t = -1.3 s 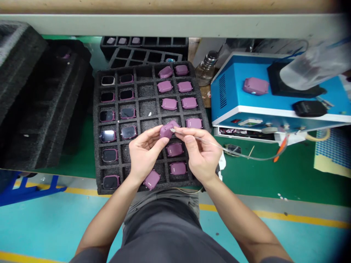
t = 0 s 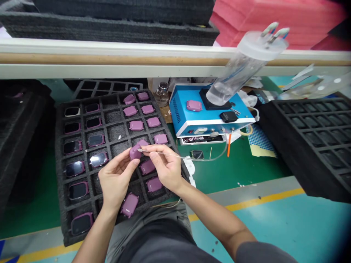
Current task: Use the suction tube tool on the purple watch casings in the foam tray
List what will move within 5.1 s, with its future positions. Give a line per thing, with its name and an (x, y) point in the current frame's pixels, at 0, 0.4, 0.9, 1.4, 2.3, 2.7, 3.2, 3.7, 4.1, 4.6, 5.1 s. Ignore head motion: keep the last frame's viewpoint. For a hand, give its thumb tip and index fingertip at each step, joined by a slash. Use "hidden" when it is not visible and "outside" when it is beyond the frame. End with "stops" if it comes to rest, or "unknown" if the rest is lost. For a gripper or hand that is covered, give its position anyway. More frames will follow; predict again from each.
clear suction tube: (193, 159) (194, 160) (193, 160) (193, 160) (193, 160) (193, 159) (193, 159) (193, 159) (192, 160) (199, 165) (194, 191)
purple watch casing: (136, 152) (136, 152) (136, 152) (136, 152) (136, 153) (136, 152) (136, 152) (136, 152) (136, 153) (129, 158) (127, 180)
left hand: (141, 159)/(132, 148) (141, 159)/(132, 149) (141, 159)/(132, 149) (141, 160)/(132, 149) (141, 160)/(132, 149) (141, 160)/(132, 149) (141, 160)/(132, 149) (141, 159)/(133, 149) (141, 160)/(133, 150) (128, 163)/(127, 153) (128, 189)/(127, 179)
right hand: (150, 154)/(146, 150) (150, 154)/(146, 150) (150, 153)/(145, 151) (150, 153)/(146, 150) (150, 153)/(146, 151) (150, 153)/(146, 150) (150, 153)/(146, 151) (150, 153)/(146, 151) (150, 153)/(146, 151) (154, 157)/(153, 148) (120, 140)/(120, 140)

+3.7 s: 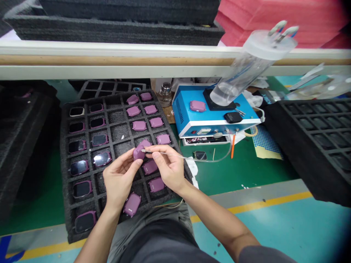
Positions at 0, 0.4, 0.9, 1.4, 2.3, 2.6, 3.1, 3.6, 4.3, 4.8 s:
clear suction tube: (196, 160) (196, 160) (203, 166) (198, 192) (198, 192) (198, 192) (198, 192) (198, 192) (198, 192) (189, 178)
purple watch casing: (139, 152) (139, 152) (132, 158) (129, 181) stops
purple watch casing: (132, 205) (132, 205) (132, 205) (132, 219) (119, 233) (118, 250) outside (128, 260) (139, 231) (130, 191)
tiny white sticker: (123, 137) (123, 137) (123, 137) (120, 141) (141, 210) (138, 224) (134, 249) (140, 245) hidden hidden
left hand: (144, 159)/(136, 149) (144, 160)/(136, 149) (131, 163)/(130, 152) (131, 189)/(130, 179) (134, 211)/(124, 200) (131, 215)/(133, 198) (139, 220)/(148, 221) (145, 217)/(153, 221) (149, 201)/(154, 193) unknown
right hand: (153, 153)/(149, 151) (153, 153)/(149, 151) (157, 157)/(156, 148) (123, 140)/(123, 139) (145, 198)/(145, 196) (145, 206)/(143, 212) (148, 223)/(140, 240) (153, 220)/(143, 236) (217, 169)/(223, 161) (173, 163)/(173, 155)

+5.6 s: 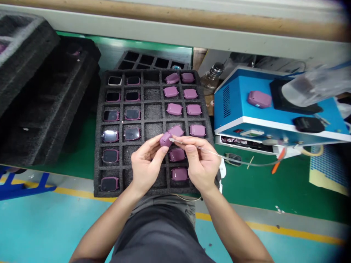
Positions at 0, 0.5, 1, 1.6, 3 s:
clear suction tube: (233, 160) (232, 160) (236, 157) (240, 156) (232, 173)
purple watch casing: (166, 140) (167, 140) (166, 138) (166, 135) (188, 180)
left hand: (170, 147)/(165, 136) (169, 147)/(166, 135) (169, 145)/(164, 133) (170, 142)/(162, 129) (181, 171)/(201, 163)
right hand: (186, 146)/(181, 142) (186, 145)/(181, 142) (187, 142)/(180, 140) (187, 139)/(177, 135) unknown

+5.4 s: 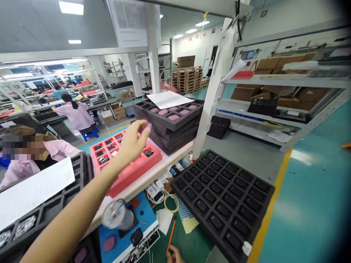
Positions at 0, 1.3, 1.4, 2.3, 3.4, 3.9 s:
left hand: (148, 128)/(149, 126) outside outside outside outside outside

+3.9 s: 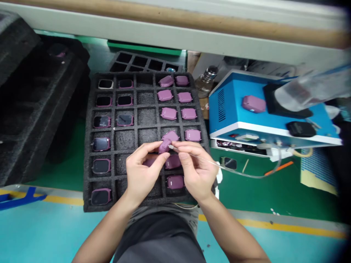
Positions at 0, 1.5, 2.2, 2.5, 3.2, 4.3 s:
clear suction tube: (235, 172) (235, 170) (232, 167) (233, 167) (250, 176) (241, 178)
purple watch casing: (165, 146) (165, 145) (166, 143) (166, 143) (150, 141) (147, 136)
purple watch casing: (125, 120) (125, 120) (125, 120) (125, 120) (125, 120) (167, 144)
left hand: (168, 153)/(165, 144) (170, 152)/(164, 142) (170, 150)/(161, 141) (170, 150)/(162, 140) (142, 133)/(149, 129) (173, 154)/(170, 141)
right hand: (180, 153)/(176, 151) (181, 151)/(176, 149) (183, 148)/(176, 147) (182, 147)/(176, 147) (195, 155)/(194, 151) (186, 155)/(182, 153)

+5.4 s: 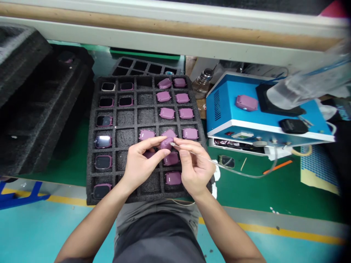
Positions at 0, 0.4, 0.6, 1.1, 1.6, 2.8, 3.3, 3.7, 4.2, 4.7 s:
clear suction tube: (233, 171) (237, 166) (240, 167) (241, 166) (241, 166) (250, 173) (249, 180) (241, 175) (239, 173) (239, 170)
purple watch casing: (167, 144) (165, 141) (165, 141) (165, 140) (165, 140) (146, 115) stops
purple watch casing: (126, 101) (126, 101) (126, 101) (126, 101) (126, 101) hidden (158, 130) (173, 143) stops
left hand: (170, 151)/(168, 139) (169, 146)/(163, 135) (170, 146)/(164, 134) (169, 145)/(163, 133) (170, 145)/(163, 132) (138, 107)/(143, 105) (155, 128)/(156, 121) (176, 149)/(173, 140) (175, 150)/(173, 140) (174, 149)/(171, 138)
right hand: (181, 151)/(178, 148) (183, 145)/(178, 145) (184, 145)/(178, 144) (184, 145)/(178, 144) (183, 144)/(179, 143) (189, 151)/(188, 148) (194, 152)/(189, 151) (189, 150)/(186, 147) (188, 149)/(185, 147) (188, 148)/(184, 145)

